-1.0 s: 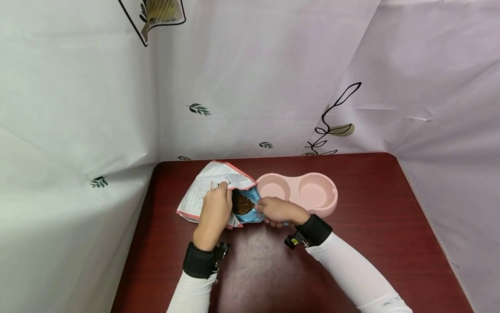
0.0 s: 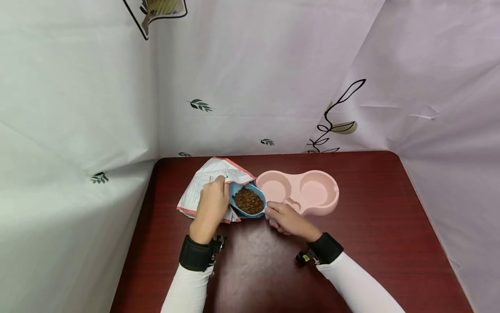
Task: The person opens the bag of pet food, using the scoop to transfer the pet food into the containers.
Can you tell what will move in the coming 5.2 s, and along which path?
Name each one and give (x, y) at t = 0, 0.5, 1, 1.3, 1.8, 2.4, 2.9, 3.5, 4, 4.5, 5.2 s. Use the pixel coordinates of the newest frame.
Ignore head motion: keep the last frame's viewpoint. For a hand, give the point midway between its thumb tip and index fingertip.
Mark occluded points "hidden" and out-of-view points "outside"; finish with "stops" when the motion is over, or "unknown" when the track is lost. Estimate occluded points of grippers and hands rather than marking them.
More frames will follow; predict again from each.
light blue plastic scoop: (252, 203) (287, 196) (299, 196) (296, 192) (292, 186) (293, 182) (286, 187) (277, 196) (256, 203) (248, 200) (244, 200)
right hand: (269, 216) (310, 212) (323, 205) (319, 199) (310, 191) (309, 191) (308, 196) (304, 204) (278, 211) (263, 206) (250, 205)

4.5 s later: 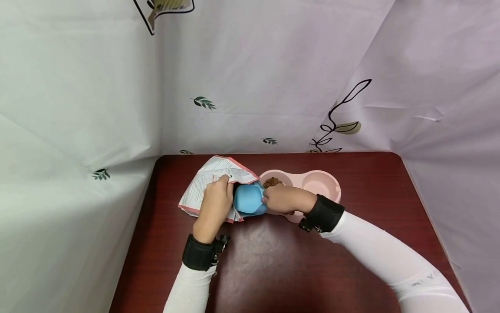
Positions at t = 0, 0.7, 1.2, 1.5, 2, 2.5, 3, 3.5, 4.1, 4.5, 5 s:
light blue plastic scoop: (251, 199) (246, 199) (245, 200) (242, 200) (240, 200) (241, 200) (248, 201) (250, 200) (251, 201) (276, 202) (323, 196)
right hand: (266, 205) (252, 204) (249, 203) (246, 205) (245, 207) (247, 208) (259, 211) (264, 214) (268, 218) (297, 219) (347, 218)

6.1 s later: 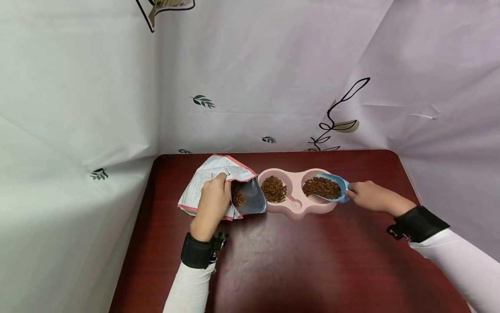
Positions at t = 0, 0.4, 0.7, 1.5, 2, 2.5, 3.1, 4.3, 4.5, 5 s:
light blue plastic scoop: (333, 188) (335, 185) (336, 184) (355, 176) (353, 186) (353, 188) stops
right hand: (351, 197) (353, 195) (356, 194) (365, 197) (360, 202) (357, 204) (358, 206) (308, 205) (279, 209) (254, 208)

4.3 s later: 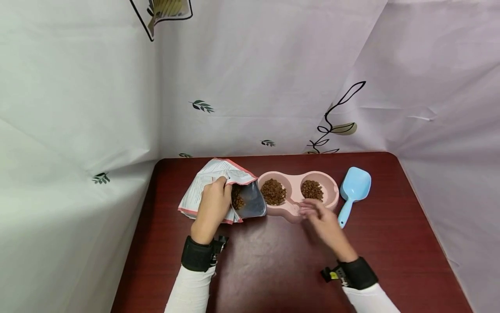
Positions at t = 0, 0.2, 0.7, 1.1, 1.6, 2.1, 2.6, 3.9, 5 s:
red and white pet food bag: (220, 190) (221, 191) (220, 191) (220, 191) (220, 192) (218, 203) (224, 222) (234, 230) (274, 217)
left hand: (228, 189) (227, 189) (226, 188) (235, 206) (226, 211) (219, 225) (209, 235) (211, 237) (245, 198)
right hand: (307, 207) (278, 211) (254, 211) (253, 208) (251, 208) (246, 217) (239, 230) (256, 225) (302, 205)

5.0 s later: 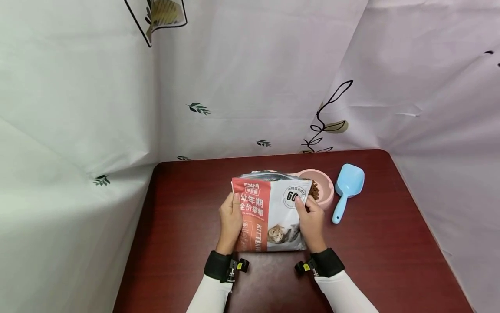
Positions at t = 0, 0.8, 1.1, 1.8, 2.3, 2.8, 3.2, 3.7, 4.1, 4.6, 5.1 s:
left hand: (242, 195) (236, 188) (237, 181) (239, 180) (239, 180) (239, 179) (241, 179) (245, 178) stops
right hand: (297, 200) (307, 207) (303, 202) (305, 191) (311, 182) (286, 178) (259, 179) (259, 181) (259, 183) (268, 182) (296, 183)

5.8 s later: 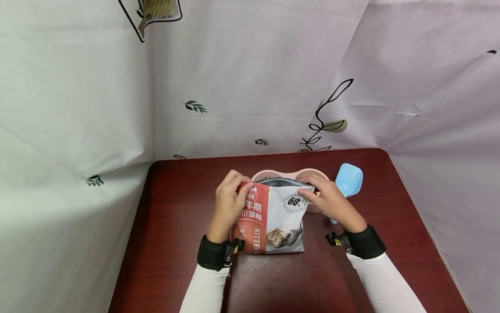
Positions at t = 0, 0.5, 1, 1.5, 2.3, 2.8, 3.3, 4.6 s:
right hand: (300, 190) (301, 189) (304, 189) (302, 188) (291, 187) (292, 189) (292, 186) (284, 190)

